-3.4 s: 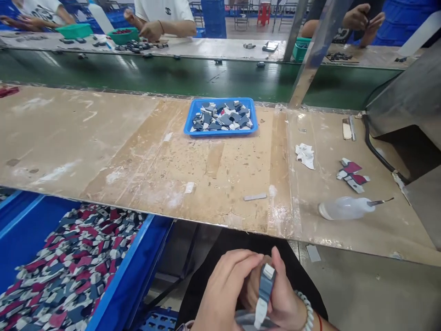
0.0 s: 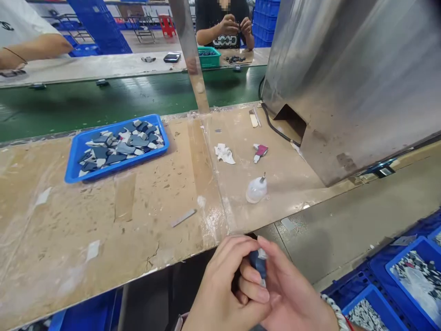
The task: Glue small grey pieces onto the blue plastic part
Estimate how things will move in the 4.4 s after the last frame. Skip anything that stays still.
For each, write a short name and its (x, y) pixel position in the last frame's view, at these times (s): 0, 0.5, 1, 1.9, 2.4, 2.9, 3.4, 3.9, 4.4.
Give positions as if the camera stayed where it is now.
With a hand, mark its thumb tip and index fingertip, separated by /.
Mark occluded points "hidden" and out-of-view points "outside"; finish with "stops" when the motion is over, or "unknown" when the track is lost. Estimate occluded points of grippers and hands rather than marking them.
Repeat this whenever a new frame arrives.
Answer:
blue and grey plastic part: (258, 264) (241, 274) (239, 270) (236, 268) (232, 274) (226, 284) (223, 287) (202, 284) (200, 269)
left hand: (262, 292)/(263, 249) (251, 309)/(230, 246) (254, 320)/(229, 247) (240, 308)/(228, 247) (240, 311)/(230, 254) (235, 309)/(221, 258) (232, 302)/(224, 258) (205, 290)/(204, 261) (191, 277)/(193, 279)
right hand: (261, 234)/(263, 282) (238, 252)/(240, 286) (233, 250)/(238, 284) (236, 241)/(237, 272) (227, 255)/(232, 283) (224, 247)/(220, 286) (224, 248)/(211, 295) (211, 267)/(195, 269) (211, 281)/(202, 265)

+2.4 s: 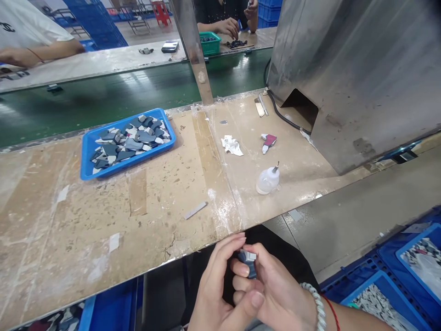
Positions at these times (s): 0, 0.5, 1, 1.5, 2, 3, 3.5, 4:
blue and grey plastic part: (248, 262) (242, 271) (239, 274) (219, 271) (217, 258) (217, 266) (215, 269) (207, 241)
left hand: (258, 295)/(244, 243) (253, 293)/(235, 247) (248, 287)/(239, 247) (222, 276)/(220, 250) (208, 265)/(212, 267) (211, 268)/(211, 283) (209, 272)/(205, 286) (198, 250)/(202, 258)
right hand: (243, 244)/(248, 270) (237, 237)/(237, 273) (239, 238)/(229, 281) (227, 255)/(211, 257) (229, 269)/(218, 253) (227, 274)/(216, 255) (221, 277)/(210, 256) (223, 255)/(214, 237)

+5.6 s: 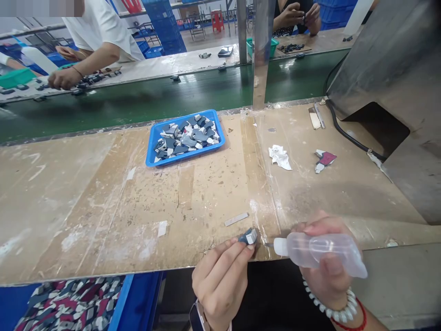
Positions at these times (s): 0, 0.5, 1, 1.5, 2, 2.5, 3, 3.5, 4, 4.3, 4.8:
blue and grey plastic part: (248, 238) (249, 238) (249, 238) (250, 240) (260, 249) (263, 243) (261, 239) (259, 238) (259, 240) (252, 242) (251, 244)
translucent glue bottle: (320, 252) (307, 253) (306, 250) (332, 215) (327, 236) (332, 252) (330, 251) (316, 246) (315, 247) (313, 247) (353, 229)
left hand: (242, 246)/(253, 250) (244, 246)/(254, 252) (242, 243)/(242, 240) (249, 243)/(253, 239) (252, 256)/(259, 248) (261, 252)/(263, 245) (255, 247)/(261, 249) (252, 242)/(261, 246) (250, 241)/(261, 246) (255, 244)/(256, 239) (256, 246)/(255, 240)
right hand: (319, 255)/(305, 239) (310, 271)/(290, 238) (310, 259)/(291, 237) (352, 202)/(328, 209) (335, 221)/(312, 220) (330, 247)/(312, 237) (324, 252)/(307, 234) (314, 255)/(297, 232) (315, 252)/(296, 233) (313, 248)/(295, 232) (357, 220)/(351, 213)

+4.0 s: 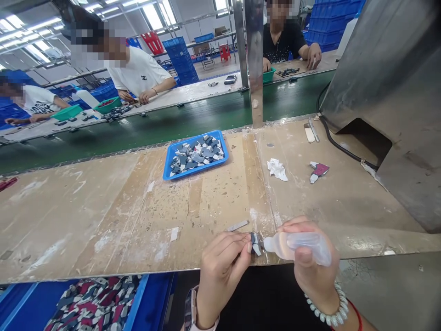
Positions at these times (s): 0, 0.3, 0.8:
translucent glue bottle: (298, 246) (296, 246) (335, 232)
right hand: (295, 249)/(284, 235) (295, 246)/(283, 234) (335, 223)/(334, 218)

